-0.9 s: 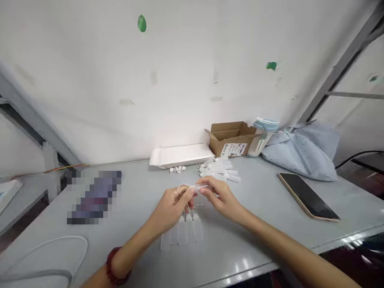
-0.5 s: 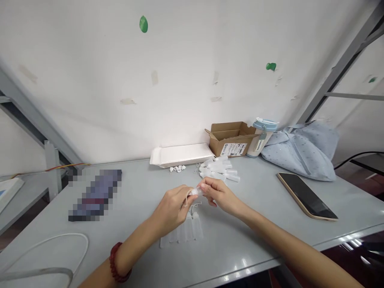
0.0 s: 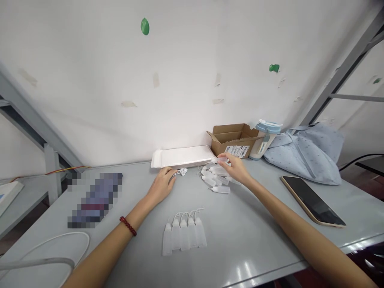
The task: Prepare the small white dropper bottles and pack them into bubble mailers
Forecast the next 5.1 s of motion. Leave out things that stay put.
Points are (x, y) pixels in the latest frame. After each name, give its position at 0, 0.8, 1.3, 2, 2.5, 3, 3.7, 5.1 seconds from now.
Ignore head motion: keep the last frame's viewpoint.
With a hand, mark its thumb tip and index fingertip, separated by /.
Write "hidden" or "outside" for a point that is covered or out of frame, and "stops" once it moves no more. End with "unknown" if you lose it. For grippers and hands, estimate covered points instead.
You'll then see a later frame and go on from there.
small white dropper bottle: (221, 160) (201, 185) (204, 186) hidden hidden hidden hidden hidden
small white dropper bottle: (200, 234) (200, 234) (200, 234) (200, 234) (208, 233) (202, 195) (197, 197) (199, 196)
small white bottle cap: hidden hidden hidden hidden (176, 193) (187, 194) (190, 196) (193, 196)
left hand: (175, 176)/(179, 172) (198, 186)/(197, 192) (199, 192)/(195, 200) (180, 185)/(178, 186) (180, 195)/(185, 192) (190, 198)/(191, 207) (193, 196)/(195, 194) (194, 192)/(190, 208)
right hand: (220, 160)/(218, 159) (204, 181)/(203, 181) (207, 175)/(213, 184) (210, 198)/(207, 203) (208, 235)/(201, 244) (203, 203)/(198, 203) (206, 207)/(198, 211) (203, 193)/(206, 195)

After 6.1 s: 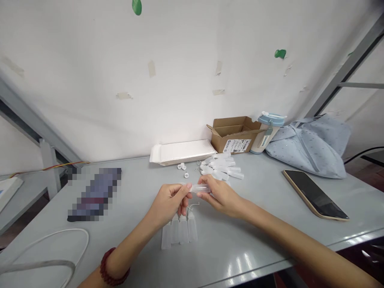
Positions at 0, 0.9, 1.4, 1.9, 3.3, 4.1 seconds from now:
small white dropper bottle: (199, 189) (199, 188) (197, 191) (225, 151) hidden hidden
small white dropper bottle: (193, 230) (193, 230) (193, 230) (193, 230) (202, 229) (194, 193)
small white bottle cap: (191, 189) (193, 187) (191, 191) (220, 147) hidden hidden
small white bottle cap: (186, 175) (186, 175) (186, 175) hidden hidden (187, 189)
left hand: (193, 183)/(190, 203) (195, 189)/(194, 200) (196, 193)/(189, 209) (184, 180)/(191, 174) (185, 191)/(183, 193) (190, 190)/(193, 198)
right hand: (198, 194)/(199, 187) (200, 188)/(196, 196) (199, 192)/(194, 192) (228, 154)/(221, 145) (201, 226)/(198, 231) (203, 202)/(198, 205)

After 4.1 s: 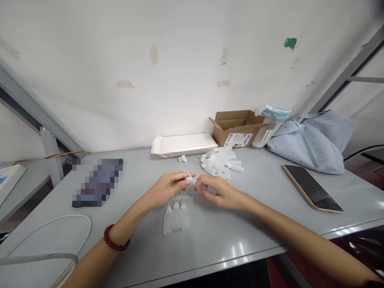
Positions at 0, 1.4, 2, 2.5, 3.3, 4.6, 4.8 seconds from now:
small white dropper bottle: (196, 183) (202, 184) (201, 181) (202, 178) (202, 180) (207, 164) (216, 149)
small white bottle cap: (189, 179) (197, 182) (193, 180) (193, 178) (196, 182) (201, 162) (211, 147)
left hand: (191, 180)/(194, 188) (198, 184)/(201, 189) (196, 178)/(193, 191) (193, 175)/(195, 188) (197, 184)/(193, 192) (184, 170)/(184, 170) (181, 170)/(186, 161)
right hand: (204, 192)/(199, 195) (204, 182)/(206, 180) (199, 186)/(201, 180) (200, 180)/(197, 179) (202, 175)/(206, 183) (207, 166)/(204, 167) (218, 153)/(215, 149)

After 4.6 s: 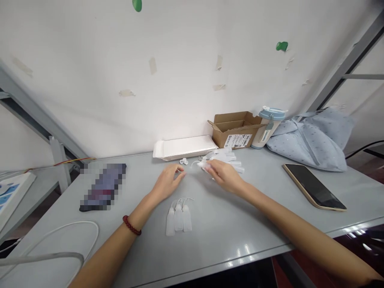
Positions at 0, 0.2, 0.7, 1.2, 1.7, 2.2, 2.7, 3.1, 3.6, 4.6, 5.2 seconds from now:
small white dropper bottle: (207, 166) (215, 151) hidden hidden hidden hidden hidden hidden hidden hidden hidden
small white dropper bottle: (187, 218) (187, 218) (187, 218) (186, 218) (197, 205) (197, 182) (197, 186) (197, 187) (199, 179) (204, 179) (203, 179)
small white bottle cap: (201, 164) (210, 149) hidden hidden hidden hidden hidden hidden hidden hidden hidden
small white bottle cap: hidden hidden hidden hidden (192, 163) (186, 175) (190, 178) (191, 180) (193, 178) (198, 181) (196, 182)
left hand: (185, 173)/(185, 173) (183, 173)/(187, 164) (185, 175)/(191, 166) (188, 177)/(193, 170) (189, 167)/(194, 165) (189, 176)/(187, 174) (191, 177)/(188, 174) (193, 181)/(190, 176) (192, 177)/(192, 175) (199, 178)/(201, 193) (200, 185)/(202, 183)
right hand: (207, 168)/(205, 169) (218, 155)/(214, 151) (212, 163)/(209, 159) (189, 236)/(194, 232) (197, 220)/(202, 219) (201, 193)/(202, 197) (201, 199)/(198, 199) (204, 199)/(199, 201) (207, 179)/(206, 183) (210, 169)/(208, 175) (209, 168)/(206, 176)

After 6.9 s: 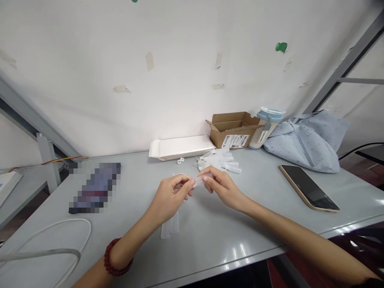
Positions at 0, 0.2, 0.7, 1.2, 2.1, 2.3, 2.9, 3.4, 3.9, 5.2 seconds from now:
small white dropper bottle: (199, 182) (199, 180) (198, 181) (194, 183) (198, 179) (209, 153) (218, 154) hidden hidden hidden
small white dropper bottle: (174, 225) (174, 225) (174, 225) (174, 225) (174, 225) (174, 225) (174, 225) (174, 225) (172, 220) (190, 181)
small white bottle cap: (193, 183) (194, 182) (193, 182) (188, 183) (194, 179) (205, 153) hidden hidden hidden hidden
small white bottle cap: hidden hidden hidden hidden hidden hidden hidden hidden (178, 170) (185, 177)
left hand: (195, 180)/(195, 191) (196, 179)/(198, 195) (196, 185)/(195, 192) (193, 177)/(190, 193) (194, 178)/(193, 189) (181, 169)/(183, 167) (183, 172)/(186, 165) (180, 172)/(185, 169) (176, 172)/(183, 169) (186, 172)/(186, 174)
right hand: (203, 176)/(199, 179) (203, 176)/(199, 177) (202, 173)/(206, 184) (199, 188)/(194, 181) (200, 176)/(200, 184) (213, 155)/(210, 155) (220, 154)/(215, 152) (183, 222)/(176, 215) (180, 235)/(175, 229) (193, 196)/(189, 195)

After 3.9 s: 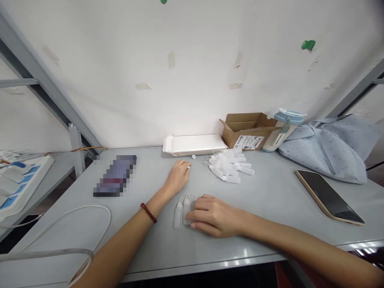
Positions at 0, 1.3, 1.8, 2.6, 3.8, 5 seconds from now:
small white dropper bottle: (187, 211) (204, 177) (205, 181) (204, 180) (206, 177) (210, 177)
small white bottle cap: (189, 166) (198, 173) (201, 174) (198, 173) (200, 172) (202, 170)
left hand: (188, 169)/(194, 166) (199, 168)/(199, 171) (202, 168)/(202, 171) (201, 166)/(201, 170) (201, 166)/(199, 164) (202, 170)/(201, 163)
right hand: (192, 226)/(187, 221) (205, 192)/(201, 191) (209, 196)/(204, 197) (208, 184)/(207, 187) (213, 179)/(212, 181) (212, 178)/(216, 179)

